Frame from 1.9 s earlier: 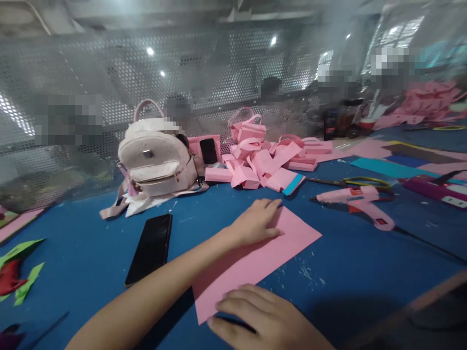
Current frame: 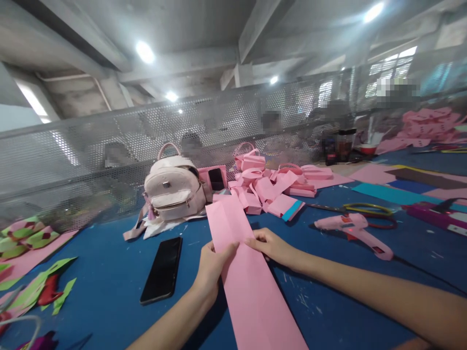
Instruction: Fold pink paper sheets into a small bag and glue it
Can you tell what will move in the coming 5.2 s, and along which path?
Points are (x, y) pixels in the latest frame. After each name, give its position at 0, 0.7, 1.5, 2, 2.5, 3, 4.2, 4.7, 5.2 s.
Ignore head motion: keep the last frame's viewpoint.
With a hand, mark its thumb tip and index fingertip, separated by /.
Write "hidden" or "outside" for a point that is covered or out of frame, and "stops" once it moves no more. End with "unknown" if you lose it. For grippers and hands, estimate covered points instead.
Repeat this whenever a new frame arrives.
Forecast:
pink paper sheet: (247, 277) (256, 287) (260, 292) (260, 292) (260, 290) (261, 291) (264, 292) (262, 291) (257, 290)
left hand: (239, 239)/(234, 239) (248, 246)/(246, 248) (244, 243)/(244, 245) (245, 244)/(243, 244) (243, 241)/(242, 244) (244, 242)/(243, 246) (247, 244)/(247, 245) (243, 243)/(240, 240) (237, 242)/(232, 239)
right hand: (242, 239)/(255, 252) (246, 241)/(259, 250) (246, 244)/(260, 252) (254, 235)/(255, 228) (260, 221)/(263, 235) (259, 223)/(263, 237) (258, 223)/(261, 236) (252, 235)/(254, 221) (252, 232)/(256, 219)

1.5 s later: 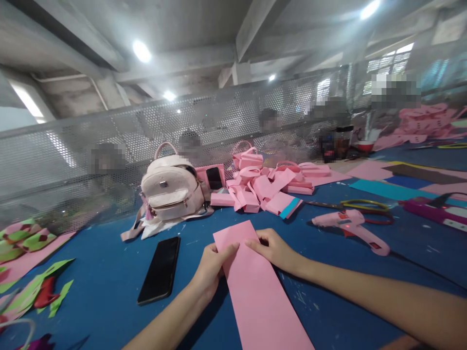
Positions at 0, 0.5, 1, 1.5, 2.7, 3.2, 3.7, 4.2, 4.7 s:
left hand: (241, 241)/(242, 244) (242, 242)/(241, 242) (240, 239)/(240, 242) (241, 240)/(241, 244) (244, 242)/(245, 243) (240, 241)/(237, 239) (234, 240)/(230, 237) (235, 239)/(231, 239) (237, 240)/(232, 241)
right hand: (243, 242)/(258, 250) (251, 233)/(252, 226) (256, 219)/(260, 233) (255, 221)/(260, 235) (255, 220)/(258, 234) (249, 233)/(251, 219) (249, 230)/(253, 217) (245, 235)/(244, 227) (243, 243)/(253, 248)

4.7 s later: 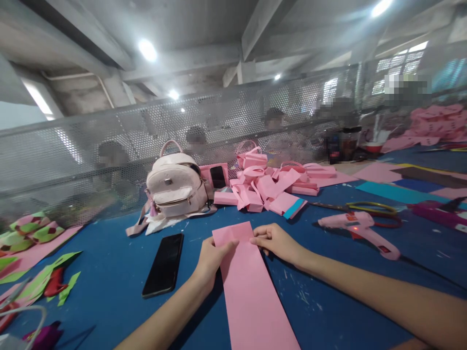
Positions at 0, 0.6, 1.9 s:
pink paper sheet: (252, 290) (254, 290) (275, 278)
left hand: (241, 238)/(236, 240) (237, 235)/(233, 240) (220, 270)/(220, 243)
right hand: (247, 242)/(257, 247) (247, 239)/(260, 248) (300, 267)/(284, 255)

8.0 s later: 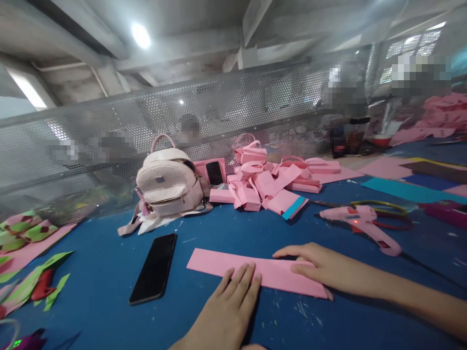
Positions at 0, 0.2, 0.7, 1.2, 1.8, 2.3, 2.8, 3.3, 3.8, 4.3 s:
pink paper sheet: (257, 271) (256, 271) (257, 272) (258, 274) (260, 274) (259, 274) (258, 274) (259, 276) (255, 269) (263, 257)
left hand: outside/(265, 277) outside/(248, 273) (216, 304)/(200, 268) (229, 304)/(215, 268) (301, 317)/(287, 271) (322, 317)/(300, 274) (258, 326)/(262, 270) (210, 285)/(207, 249) (219, 265)/(223, 261) (216, 228)/(218, 217)
right hand: (291, 264)/(276, 255) (290, 264)/(274, 255) (290, 266)/(274, 255) (296, 268)/(277, 262) (298, 264)/(277, 253) (311, 270)/(278, 253) (303, 262)/(276, 252) (304, 264)/(280, 256) (267, 296)/(263, 272) (258, 243)/(264, 255)

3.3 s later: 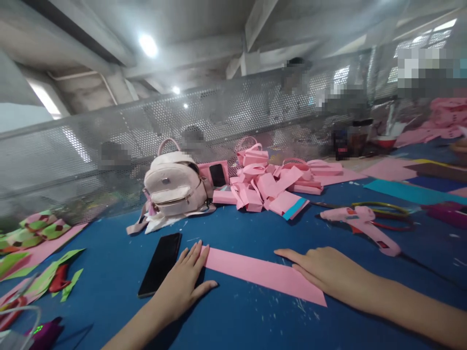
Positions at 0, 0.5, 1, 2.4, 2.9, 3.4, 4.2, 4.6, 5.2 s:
pink paper sheet: (259, 272) (255, 265) (262, 253) (252, 262) (251, 261) (252, 263) (252, 262) (239, 235) (233, 232)
left hand: (213, 280)/(211, 246) (221, 260)/(225, 257) (218, 226)/(220, 216) (234, 248)/(223, 225) (245, 250)/(217, 217) (239, 234)/(226, 215) (245, 245)/(236, 219) (221, 230)/(221, 224) (213, 225)/(215, 221)
right hand: (302, 261)/(279, 253) (266, 289)/(263, 268) (258, 240)/(264, 251) (258, 236)/(248, 218) (253, 260)/(237, 239) (256, 284)/(233, 242) (257, 273)/(235, 243) (259, 234)/(251, 224) (259, 220)/(254, 223)

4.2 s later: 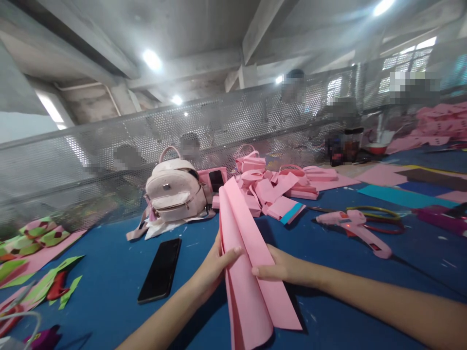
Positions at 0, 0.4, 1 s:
pink paper sheet: (250, 262) (237, 238) (231, 235)
left hand: (242, 246)/(234, 223) (220, 233)/(219, 228) (212, 228)/(214, 225)
right hand: (253, 272)/(233, 245) (256, 237)/(249, 228) (256, 223)/(251, 227)

